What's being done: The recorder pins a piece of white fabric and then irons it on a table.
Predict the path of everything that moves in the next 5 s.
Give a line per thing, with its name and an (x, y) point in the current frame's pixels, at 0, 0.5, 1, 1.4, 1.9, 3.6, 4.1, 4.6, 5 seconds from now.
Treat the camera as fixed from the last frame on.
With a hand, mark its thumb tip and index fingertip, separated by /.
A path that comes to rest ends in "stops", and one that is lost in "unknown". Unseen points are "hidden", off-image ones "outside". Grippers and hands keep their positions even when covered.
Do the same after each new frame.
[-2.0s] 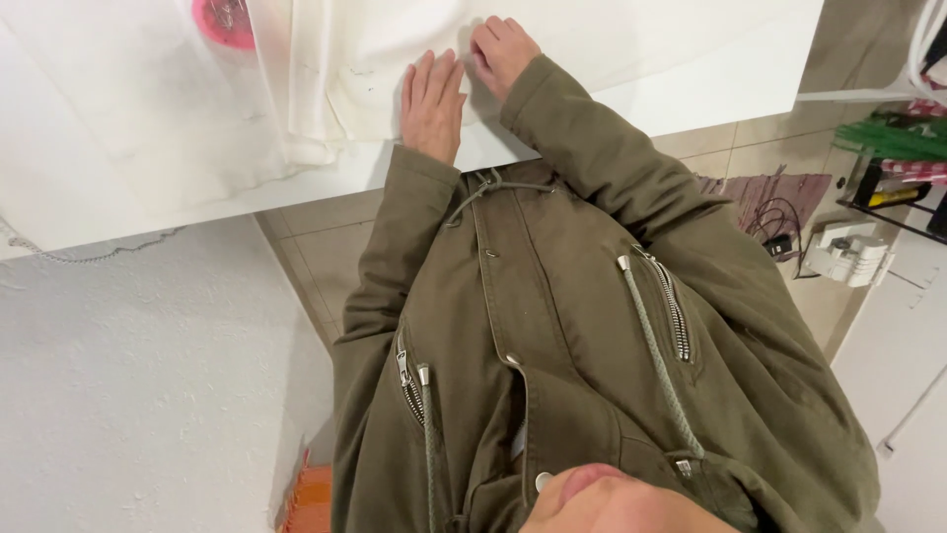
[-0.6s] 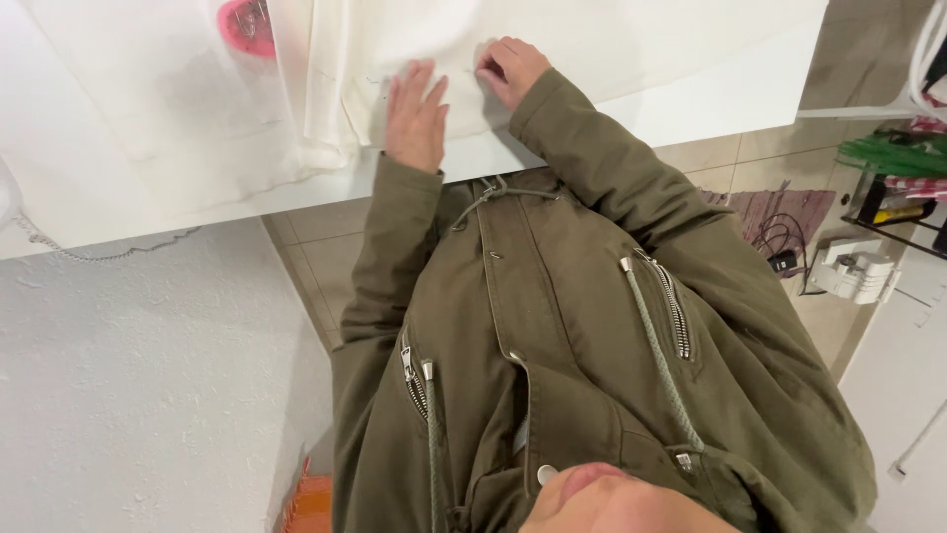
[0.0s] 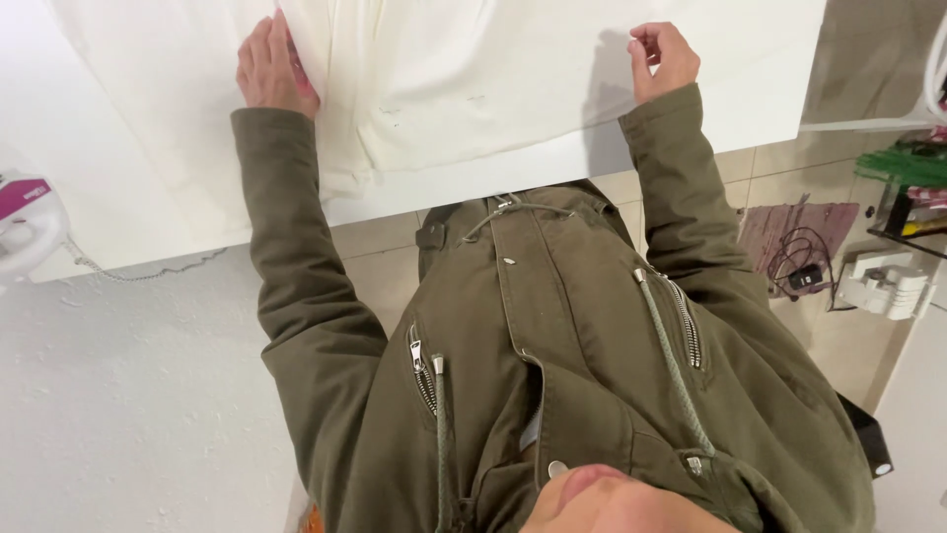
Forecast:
pink heart-shaped pin box: (296, 67) (350, 37) (552, 10) (462, 0) stops
left hand: (295, 73)/(276, 16) (364, 85)/outside (489, 73)/outside (424, 110)/(393, 61) (321, 123)/(276, 83) (468, 155)/(458, 117) (467, 158)/(458, 120) (460, 73)/(443, 40) (468, 82)/(460, 60)
right hand: (634, 37)/(636, 31) (726, 40)/(756, 13) (639, 142)/(654, 105) (688, 100)/(710, 58) (621, 134)/(628, 88) unknown

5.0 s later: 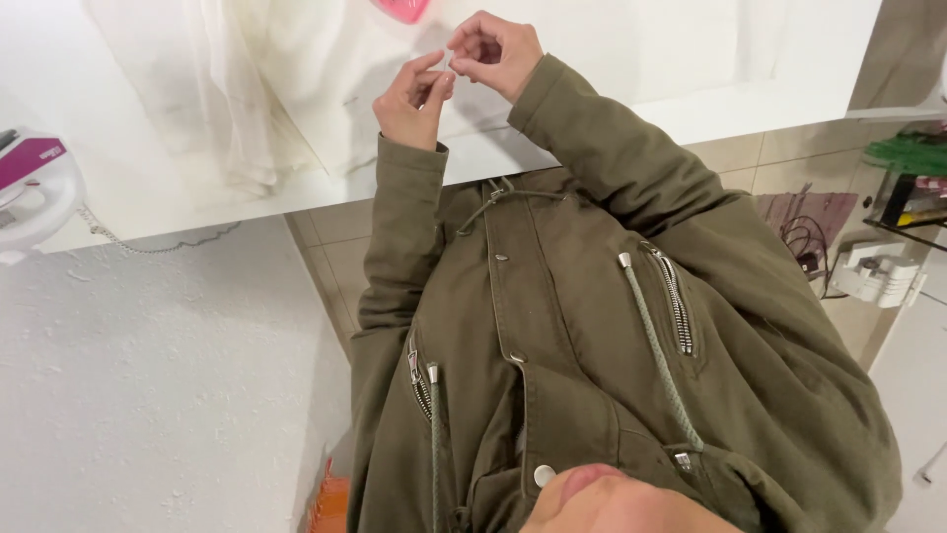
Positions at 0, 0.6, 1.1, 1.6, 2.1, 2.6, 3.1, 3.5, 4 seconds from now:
metal sewing pin: (450, 65) (470, 54) (470, 51) (463, 51) (459, 53) (439, 85) stops
metal sewing pin: hidden hidden hidden hidden hidden (487, 120) (519, 71) (517, 75) (526, 75)
left hand: (448, 76)/(438, 52) (432, 95)/(431, 88) (459, 96)/(460, 102) (457, 97)/(457, 90) (453, 98)/(451, 93) (487, 125)/(468, 107) (506, 129)/(507, 93) stops
right hand: (454, 61)/(455, 49) (478, 60)/(477, 57) (482, 63)/(479, 57) (476, 64)/(477, 60) (471, 67)/(477, 58) (495, 117)/(493, 114) (523, 74)/(525, 69) (524, 79)/(523, 75) (531, 81)/(530, 75)

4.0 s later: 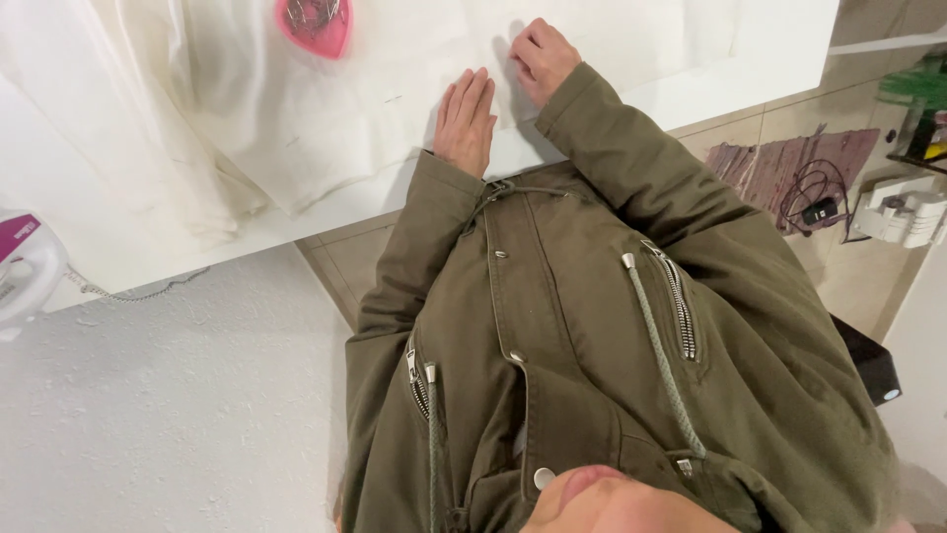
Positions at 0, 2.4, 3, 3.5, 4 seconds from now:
metal sewing pin: (509, 56) hidden hidden (474, 69) (474, 69)
metal sewing pin: hidden hidden hidden outside (521, 66)
left hand: (491, 117)/(488, 79) (478, 109)/(476, 74) (483, 111)/(482, 76) (492, 127)/(495, 89) (514, 123)/(501, 78)

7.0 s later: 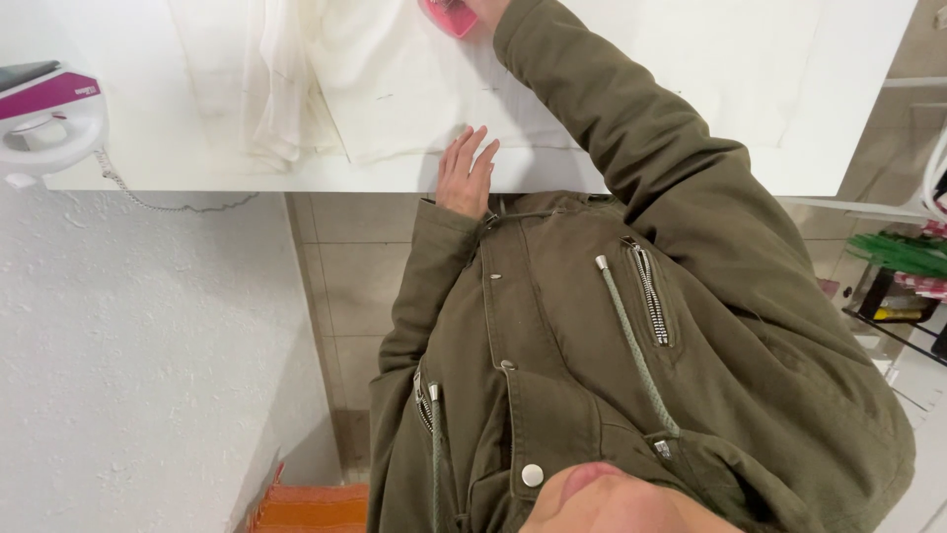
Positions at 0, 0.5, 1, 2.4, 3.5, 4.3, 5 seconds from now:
left hand: (488, 167)/(495, 142) (492, 172)/(500, 149) (530, 210)/(540, 174) (549, 208)/(554, 172) (496, 189)/(497, 172) stops

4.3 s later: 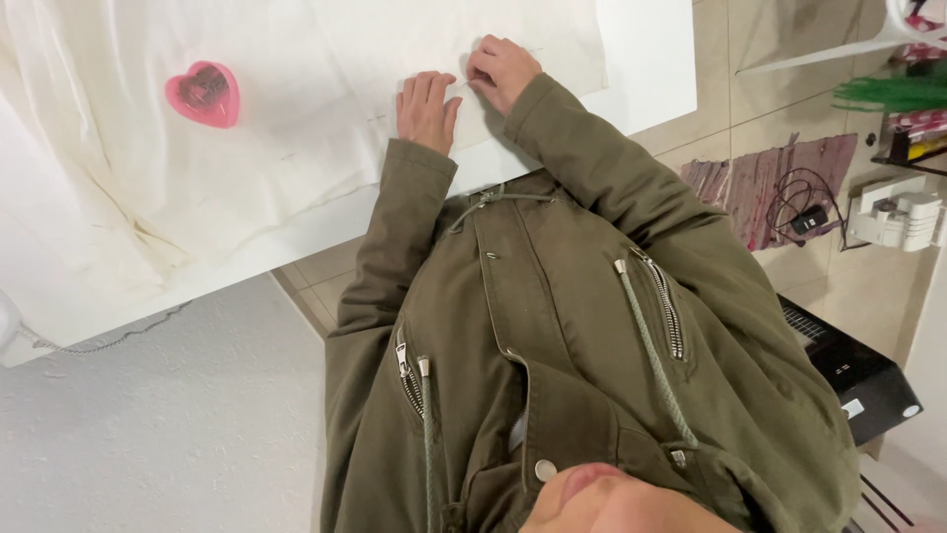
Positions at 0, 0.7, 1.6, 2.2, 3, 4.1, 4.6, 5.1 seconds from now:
metal sewing pin: hidden hidden hidden hidden (427, 99) (533, 57) (523, 57) (520, 63)
left hand: (457, 103)/(451, 81) (454, 103)/(453, 87) (171, 27)/(149, 16) (183, 22)/(170, 23) (411, 102)/(407, 94) (524, 126)/(516, 74) (524, 121)/(514, 70) (522, 118)/(512, 72)
right hand: (471, 82)/(474, 75) (472, 76)/(477, 69) (537, 24)/(543, 11) (529, 35)/(531, 25) (448, 99)/(449, 79) (539, 54)/(537, 51) (530, 58)/(529, 53) (530, 61)/(529, 61)

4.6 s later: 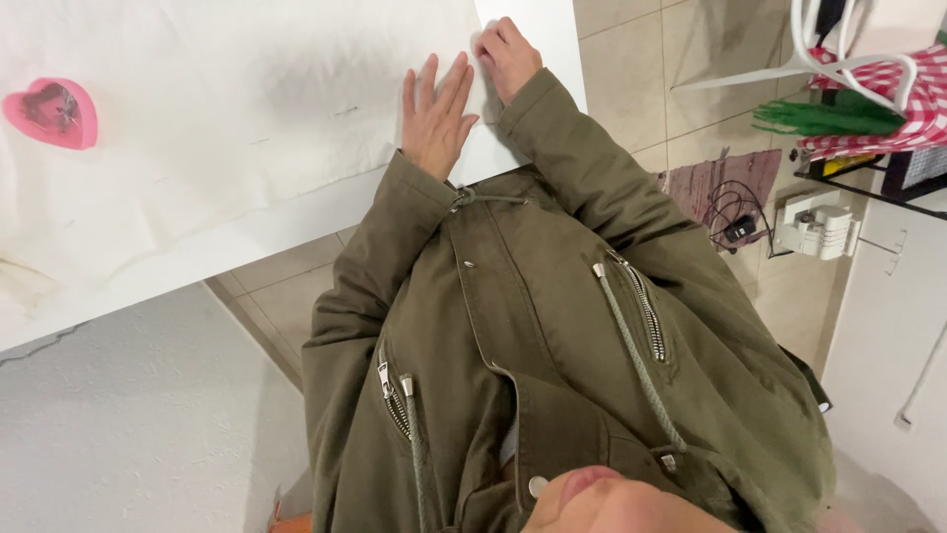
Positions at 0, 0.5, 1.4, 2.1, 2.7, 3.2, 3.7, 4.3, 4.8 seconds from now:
pink heart-shaped pin box: (52, 114) (52, 114) (52, 114) (52, 114) outside outside outside outside hidden
white fabric: (207, 116) (207, 116) (207, 116) (207, 116) (207, 116) (207, 116) (207, 116) outside outside
metal sewing pin: (475, 53) (472, 58) (442, 75) hidden hidden hidden outside hidden hidden
left hand: (476, 117)/(467, 65) (474, 114)/(464, 66) (431, 109)/(423, 68) (392, 132)/(292, 49) outside outside outside outside outside
right hand: (482, 55)/(481, 49) (482, 57)/(481, 56) (442, 74)/(449, 66) (463, 66)/(469, 1) (328, 86)/(316, 35) (313, 40)/(312, 1) outside outside outside

